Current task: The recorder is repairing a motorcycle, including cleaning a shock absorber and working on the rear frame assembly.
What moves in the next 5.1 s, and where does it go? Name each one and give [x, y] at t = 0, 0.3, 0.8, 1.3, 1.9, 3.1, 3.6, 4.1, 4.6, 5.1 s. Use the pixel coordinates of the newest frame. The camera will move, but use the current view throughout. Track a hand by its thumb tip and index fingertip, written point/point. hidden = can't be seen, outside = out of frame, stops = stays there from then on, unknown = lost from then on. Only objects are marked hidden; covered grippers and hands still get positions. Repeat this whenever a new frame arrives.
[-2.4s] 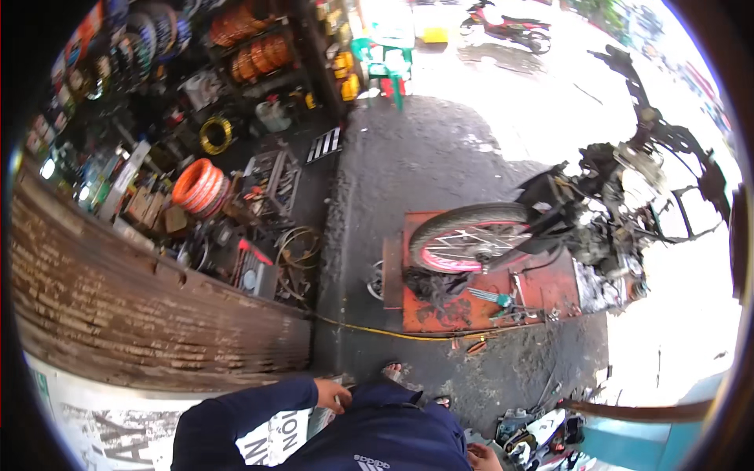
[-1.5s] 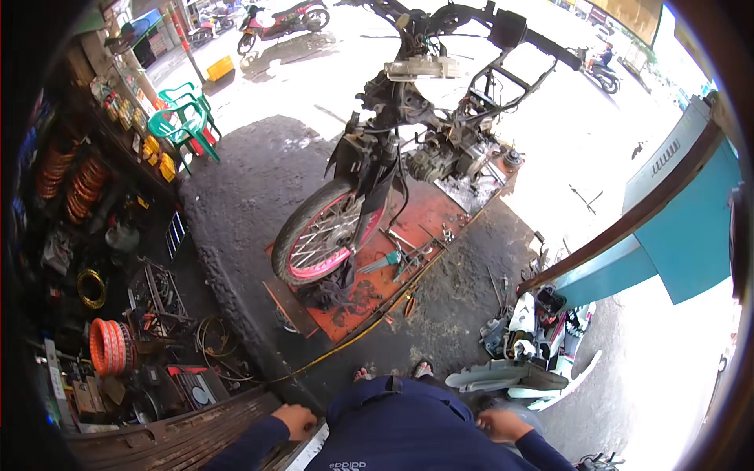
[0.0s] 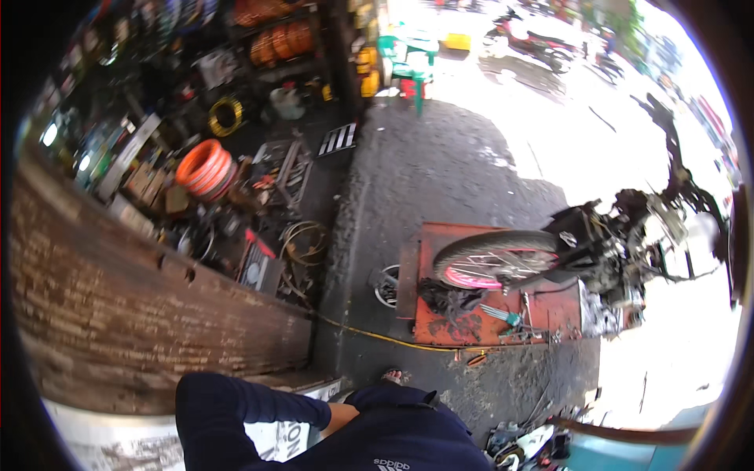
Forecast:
grey rear fender with license plate: [470, 465] [470, 465] [470, 465] [470, 465] [470, 465] outside outside outside outside outside
left hand: [348, 440]/[360, 436] [340, 417]/[349, 420] [320, 377]/[325, 383] [444, 404]/[441, 381] [490, 410]/[492, 404] outside outside outside outside [475, 453]/[474, 450]
right hand: [459, 412]/[461, 402] [454, 433]/[457, 425] outside outside [445, 466]/[439, 467] outside outside outside outside outside

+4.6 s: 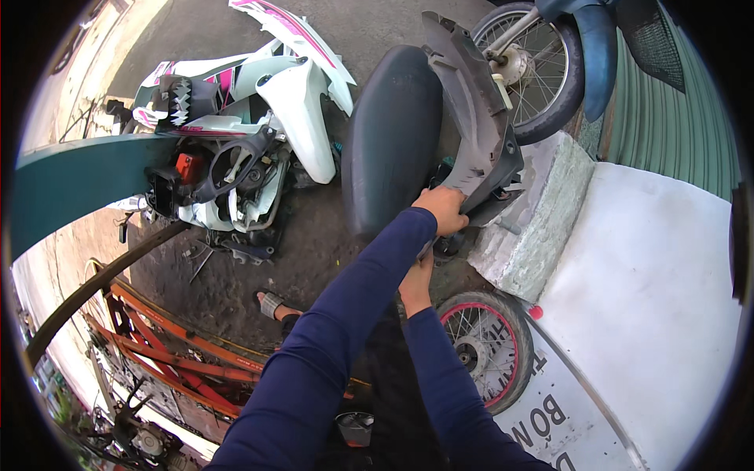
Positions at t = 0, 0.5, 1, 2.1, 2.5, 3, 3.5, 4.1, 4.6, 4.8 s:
grey rear fender with license plate: [477, 124] [468, 127] [446, 120] stops
white front fender: [300, 118] [300, 118] [300, 118] [345, 52] [352, 56] [341, 50] stops
grey headlight housing: hidden [307, 168] [307, 168] [307, 168] [318, 163] [321, 220] [307, 246] [300, 242] stops
teal spring shock absorber: hidden hidden hidden hidden [301, 134] [301, 134] [307, 153] [312, 204] [244, 320] [252, 360]
teal spring shock absorber: hidden hidden hidden hidden hidden [311, 153] [313, 169] [313, 206] [245, 310] [227, 351]
left hand: [461, 220]/[456, 202] [307, 317]/[306, 316] [290, 318]/[287, 321] [312, 188]/[309, 198] [314, 184]/[315, 192] [315, 244]/[318, 247] [300, 266]/[300, 268] [295, 266]/[288, 271] [275, 313]/[278, 306] [241, 354]/[242, 350]
right hand: [409, 248]/[416, 231] [413, 214]/[417, 201] [372, 209]/[379, 214] [378, 37]/[369, 40] [389, 44]/[375, 53] [322, 155]/[329, 133] [319, 181]/[329, 158] [322, 234]/[340, 229] [291, 344]/[301, 320] [289, 355]/[297, 347]

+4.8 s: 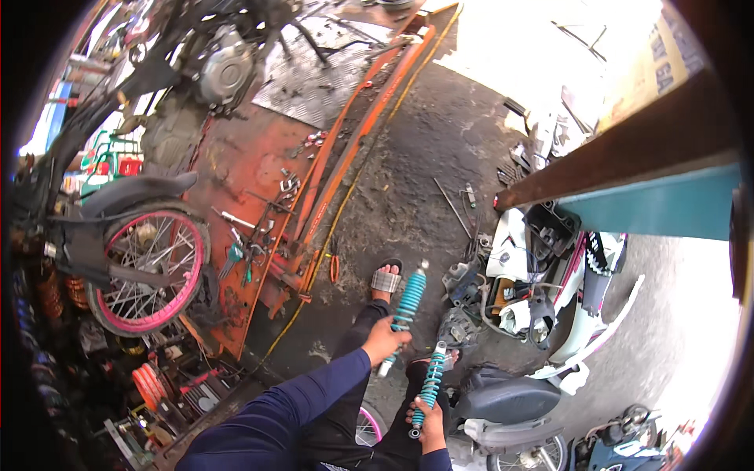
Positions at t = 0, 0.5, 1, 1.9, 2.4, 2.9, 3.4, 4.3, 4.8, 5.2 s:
teal spring shock absorber: [430, 386] [437, 386] [406, 381] [431, 371] [375, 447] outside outside outside outside hidden
teal spring shock absorber: [406, 309] [260, 251] [246, 303] [192, 364] stops
dark grey rag: [205, 300] [205, 300] [205, 300] [170, 441] outside outside outside outside outside hidden
left hand: [409, 337]/[407, 328] [274, 260]/[269, 263] [260, 308]/[253, 314] outside [229, 460]/[231, 452] outside outside/[140, 458] [137, 461]/[136, 454] [131, 466]/[125, 455] unknown
right hand: [420, 400]/[422, 400] [433, 395]/[439, 396] [409, 390]/[417, 391] [436, 375]/[442, 377] [393, 458]/[399, 448] outside outside outside outside outside

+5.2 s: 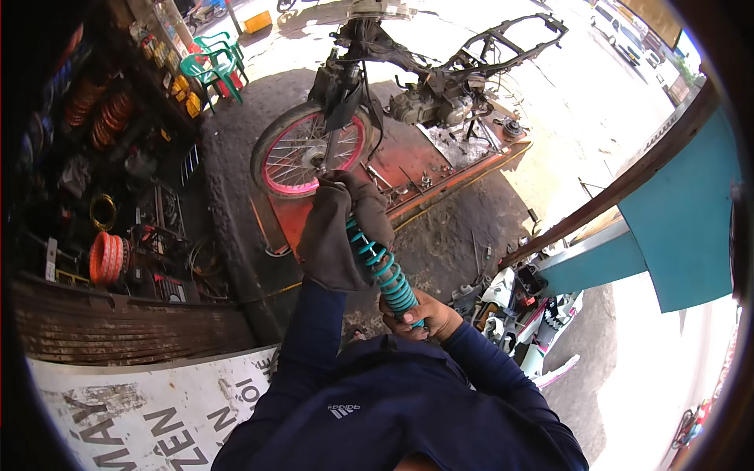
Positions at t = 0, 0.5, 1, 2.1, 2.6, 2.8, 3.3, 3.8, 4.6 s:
teal spring shock absorber: [377, 261] [374, 266] [379, 233] [358, 207] [379, 225] [406, 241] [471, 244] [474, 237] [463, 261]
dark grey rag: [339, 230] [335, 227] [327, 249] [361, 277] [356, 273] [359, 299] [369, 303] [380, 283] [335, 303]
left hand: [336, 186]/[352, 174] [311, 175]/[333, 179] [351, 206]/[361, 206] [397, 251]/[401, 249] [380, 245]/[388, 243] [402, 292]/[403, 284] [419, 280]/[413, 269] [418, 283]/[420, 266] [334, 280]/[340, 287]
right hand: [411, 314]/[397, 311] [400, 325]/[397, 322] [391, 288]/[406, 273] [384, 279]/[395, 258] [398, 293]/[390, 276] [432, 244]/[423, 225] [516, 190]/[502, 194] [528, 195]/[515, 198] [530, 235]/[522, 232]

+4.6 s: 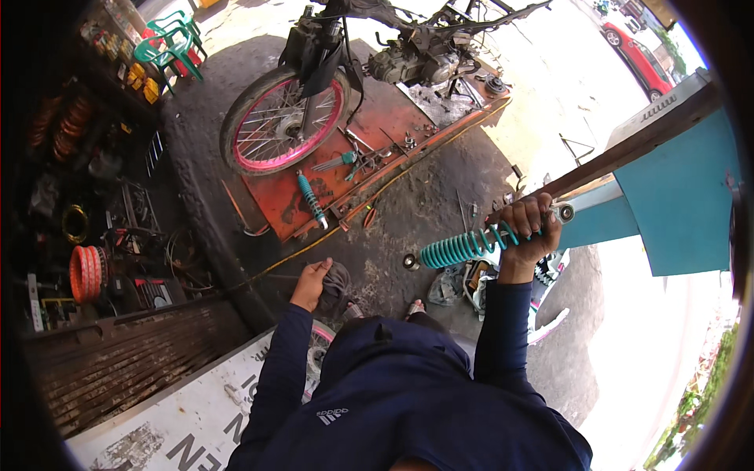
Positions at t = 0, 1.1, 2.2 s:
teal spring shock absorber: [483, 241] [355, 216] [328, 223]
dark grey rag: [333, 286] [299, 257] [309, 140]
left hand: [330, 263]/[335, 268] [274, 207]/[286, 214] [265, 102]/[283, 101]
right hand: [554, 214]/[544, 210] [480, 221]/[455, 245] [357, 301]/[364, 293]

